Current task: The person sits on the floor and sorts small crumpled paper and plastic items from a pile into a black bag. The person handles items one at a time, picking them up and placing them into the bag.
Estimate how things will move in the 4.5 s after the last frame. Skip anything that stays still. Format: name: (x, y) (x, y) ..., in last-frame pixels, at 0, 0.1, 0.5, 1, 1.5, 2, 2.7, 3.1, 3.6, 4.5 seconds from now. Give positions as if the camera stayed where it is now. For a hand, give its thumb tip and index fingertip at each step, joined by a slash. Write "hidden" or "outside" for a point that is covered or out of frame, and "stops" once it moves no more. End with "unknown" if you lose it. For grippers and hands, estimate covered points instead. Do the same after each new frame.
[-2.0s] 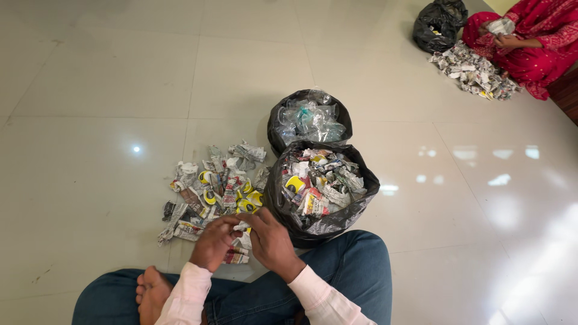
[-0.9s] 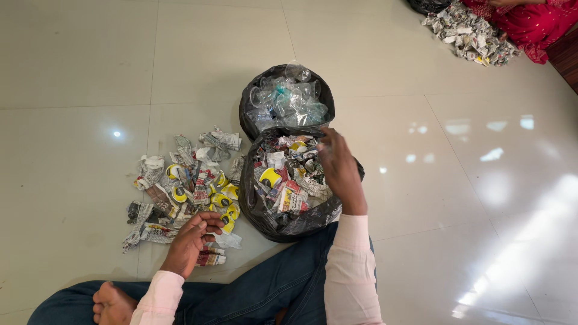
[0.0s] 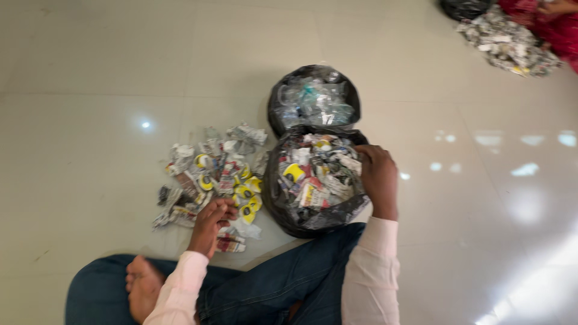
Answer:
crumpled newspaper with red stripe: (226, 179) (226, 179) (226, 179) (226, 179) (226, 179) (221, 174) (229, 196) (233, 195) (236, 199) hidden
folded dark red newspaper scrap: (230, 244) (230, 244) (230, 244) (219, 234) (224, 243) stops
left hand: (222, 207)/(230, 203) (213, 206)/(218, 202) (189, 207)/(185, 204) (189, 206)/(186, 203) (194, 204)/(192, 201) (200, 202)/(198, 197) (224, 207)/(224, 197) (219, 204)/(224, 200) (230, 212)/(231, 203) (223, 208)/(227, 201)
right hand: (362, 153)/(357, 148) (350, 154)/(344, 149) (239, 231)/(241, 233) (242, 235)/(242, 233) (207, 205)/(207, 187) (216, 197)/(216, 191) (230, 213)/(232, 193) (243, 200)/(247, 184) (235, 211)/(230, 190) (280, 194)/(272, 198)

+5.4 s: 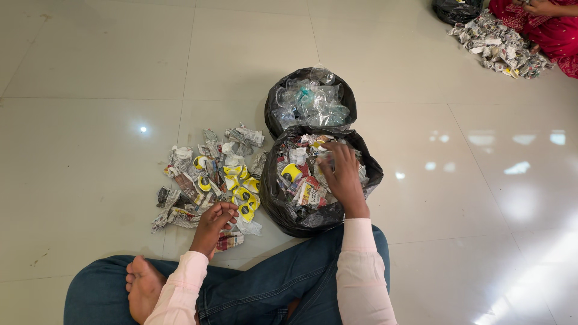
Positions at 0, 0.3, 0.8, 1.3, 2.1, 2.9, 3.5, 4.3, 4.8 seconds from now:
small crumpled newspaper strip: hidden hidden hidden hidden hidden (218, 215) (218, 215) (218, 215) (215, 197)
white paper scrap: (249, 227) (249, 227) (249, 227) (249, 227) (249, 227) (249, 227) (241, 217) (244, 221) (246, 223)
left hand: (230, 214)/(236, 211) (231, 215)/(235, 208) (286, 147)/(282, 135) (294, 136)/(289, 129) (305, 228)/(311, 217) (200, 210)/(195, 206) (186, 206)/(182, 204) (184, 210)/(181, 208) (196, 206)/(194, 202)
right hand: (320, 160)/(325, 147) (334, 162)/(333, 154) (377, 162)/(385, 154) (388, 167)/(390, 158) (390, 202)/(385, 200) (295, 202)/(291, 200) (239, 231)/(239, 225) (221, 227)/(216, 214) (225, 216)/(217, 207)

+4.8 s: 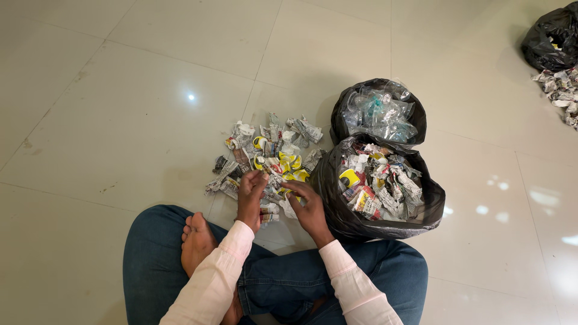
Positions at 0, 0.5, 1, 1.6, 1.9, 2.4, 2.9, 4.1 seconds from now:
small crumpled newspaper strip: (274, 176) (276, 180) (284, 182) (284, 188) (303, 192) hidden hidden hidden
left hand: (262, 179)/(260, 175) (275, 187)/(275, 185) (280, 191)/(277, 185) (282, 194)/(285, 188) (271, 187)/(272, 178) (283, 190)/(286, 188) (326, 214)/(327, 201) (353, 171)/(360, 153)
right hand: (288, 197)/(283, 186) (284, 195)/(289, 182) (296, 187)/(301, 175) (291, 198)/(286, 179) (317, 196)/(304, 181) (391, 169)/(383, 176) (488, 189)/(474, 197) (449, 202)/(448, 193)

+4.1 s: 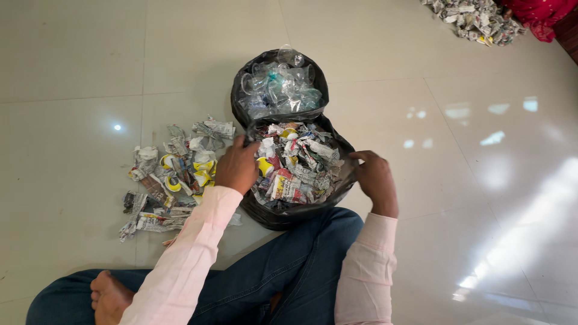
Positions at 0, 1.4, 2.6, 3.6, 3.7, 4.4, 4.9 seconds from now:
black bag of paper scraps: (296, 172) (280, 173) stops
white paper scrap: (235, 219) (235, 219) (226, 219) (208, 201) (206, 200) (219, 236) hidden
left hand: (256, 166)/(256, 144) (158, 207)/(157, 199) (149, 204)/(147, 201) (182, 207)/(175, 209) (183, 208)/(176, 210) (167, 203)/(176, 202) (178, 205)/(186, 207)
right hand: (354, 163)/(352, 153) (196, 238)/(195, 224) (212, 237)/(208, 214) (199, 209)/(196, 189) (189, 221)/(182, 195) (185, 238)/(191, 232) (294, 152)/(298, 158)

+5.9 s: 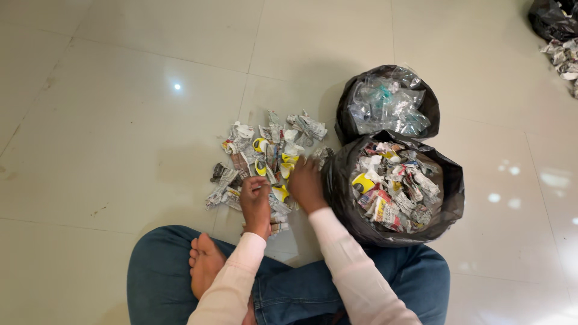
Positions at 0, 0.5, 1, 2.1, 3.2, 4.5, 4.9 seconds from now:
crumpled gray newspaper scrap: (321, 156) (297, 148) (308, 198) (308, 205) hidden hidden hidden
crumpled gray-white newspaper piece: (299, 128) (299, 128) (299, 128) (299, 128) (299, 128) (295, 125) (269, 170)
left hand: (267, 184)/(264, 180) (274, 183)/(273, 180) (301, 205)/(297, 184) (298, 209)/(300, 206) (282, 195)/(294, 193) (310, 133)/(297, 131) (274, 182)/(273, 174)
right hand: (294, 172)/(303, 156) (296, 156)/(302, 156) (317, 206)/(324, 189) (320, 212)/(310, 195) (442, 197)/(418, 183) (287, 225)/(286, 220) (302, 205)/(301, 198)

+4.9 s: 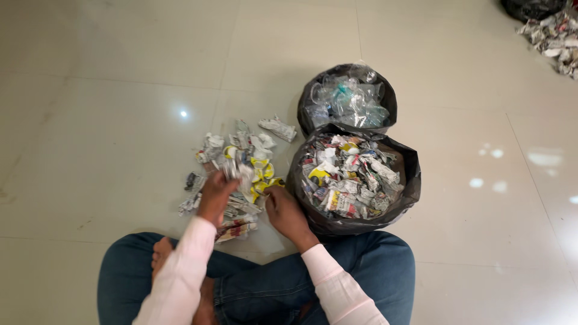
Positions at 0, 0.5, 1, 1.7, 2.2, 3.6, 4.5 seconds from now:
crumpled gray-white newspaper piece: (237, 170) (258, 202) (258, 200) (253, 200) (314, 179) (336, 184) hidden
left hand: (240, 181)/(240, 173) (262, 210)/(260, 201) (260, 209)/(258, 198) (243, 203)/(245, 192) (248, 198)/(251, 194) (292, 193)/(299, 171) (293, 190)/(294, 168)
right hand: (266, 200)/(265, 193) (262, 205)/(261, 198) (274, 198)/(266, 188) (268, 208)/(254, 192) (313, 185)/(306, 180) (330, 191)/(331, 176) (335, 182)/(338, 161)

